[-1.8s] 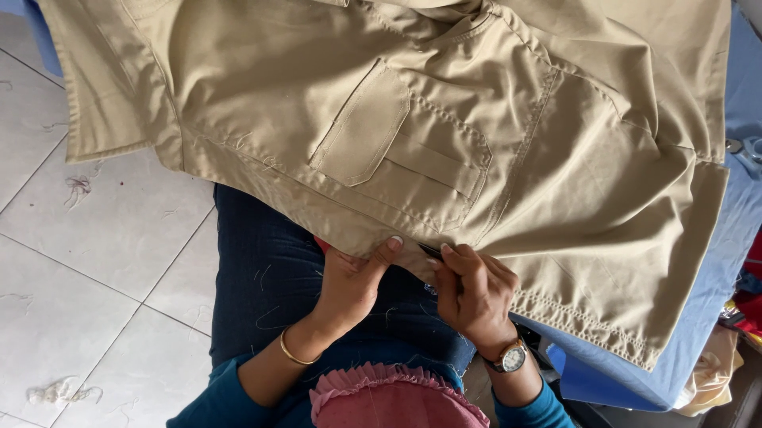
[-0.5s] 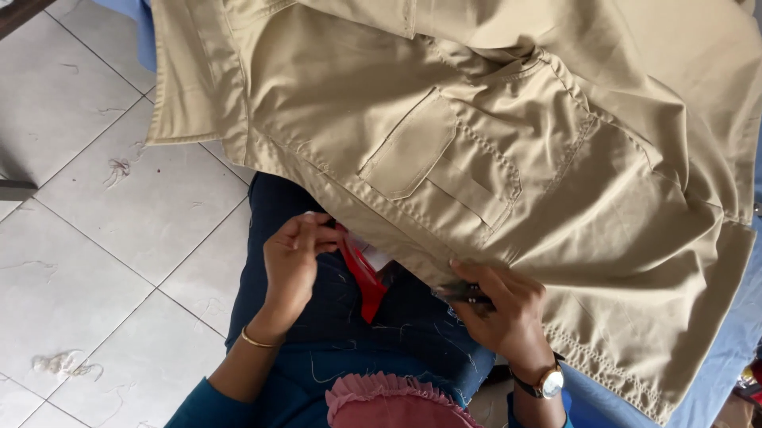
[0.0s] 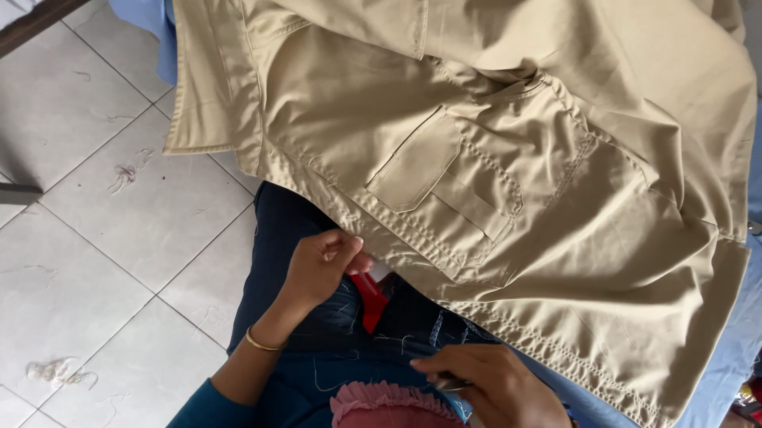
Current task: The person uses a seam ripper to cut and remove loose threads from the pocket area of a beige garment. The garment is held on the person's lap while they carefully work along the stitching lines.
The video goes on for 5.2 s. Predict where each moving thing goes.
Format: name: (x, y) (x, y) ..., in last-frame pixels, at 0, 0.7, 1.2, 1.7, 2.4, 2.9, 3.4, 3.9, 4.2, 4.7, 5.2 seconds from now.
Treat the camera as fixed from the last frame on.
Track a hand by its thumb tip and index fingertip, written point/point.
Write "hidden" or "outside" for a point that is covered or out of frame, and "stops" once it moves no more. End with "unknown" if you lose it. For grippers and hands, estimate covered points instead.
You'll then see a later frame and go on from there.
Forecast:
beige garment: (524, 172) (523, 158) (522, 143) stops
black thread snips with patterned ribbon: (448, 382) (466, 222) (424, 175) (409, 162) stops
left hand: (359, 242)/(368, 252) (383, 198)/(378, 167) (374, 192)/(373, 164) (368, 191)/(374, 162) (369, 192)/(374, 164) (370, 191)/(375, 164) (371, 193)/(374, 164) (370, 193)/(373, 164) (370, 193)/(372, 162) (372, 192)/(370, 155) (371, 193)/(370, 156)
right hand: (453, 377)/(415, 365) (437, 234)/(440, 210) (412, 183)/(423, 163) (412, 160)/(403, 153) (413, 159)/(407, 153) (411, 162)/(402, 147) stops

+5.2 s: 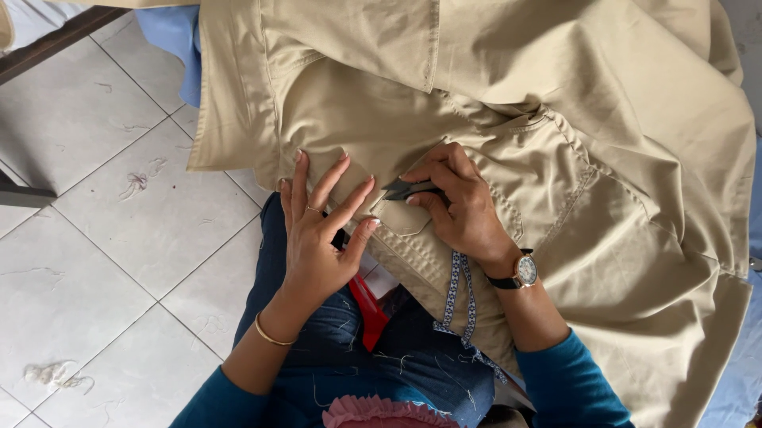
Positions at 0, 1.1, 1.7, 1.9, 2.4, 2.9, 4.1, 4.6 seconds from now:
black thread snips with patterned ribbon: (411, 189) (411, 192) (419, 193) (415, 194) (415, 197) (419, 195) (432, 187) (413, 200)
left hand: (374, 220)/(374, 184) (355, 180)/(351, 143) (364, 194)/(380, 178) (373, 202)/(376, 201) (377, 204)/(377, 201) (376, 203)/(378, 200) (405, 323)/(338, 329) (372, 230)/(370, 239)
right hand: (412, 189)/(405, 177) (411, 189)/(404, 181) (425, 192)/(413, 183) (424, 190)/(413, 185) (420, 191)/(411, 189) (424, 192)/(415, 186) (432, 190)/(427, 172) (411, 199)/(409, 192)

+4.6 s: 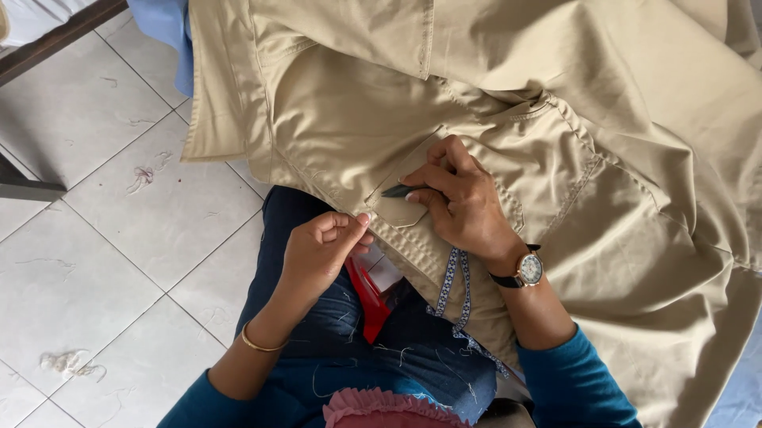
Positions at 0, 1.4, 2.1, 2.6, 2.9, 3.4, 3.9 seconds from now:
black thread snips with patterned ribbon: (410, 190) (409, 211) (420, 187) (415, 188) (424, 187) (413, 192) (414, 199)
left hand: (368, 221)/(367, 230) (368, 214)/(365, 225) (382, 199)/(374, 191) (375, 186)/(367, 192) (388, 205)/(377, 193) (382, 202)/(373, 196) (375, 205)/(373, 193)
right hand: (407, 189)/(405, 182) (405, 211)/(400, 200) (417, 187)/(416, 175) (410, 188)/(413, 179) (417, 189)/(422, 178) (406, 194)/(410, 184) (412, 195)/(413, 190)

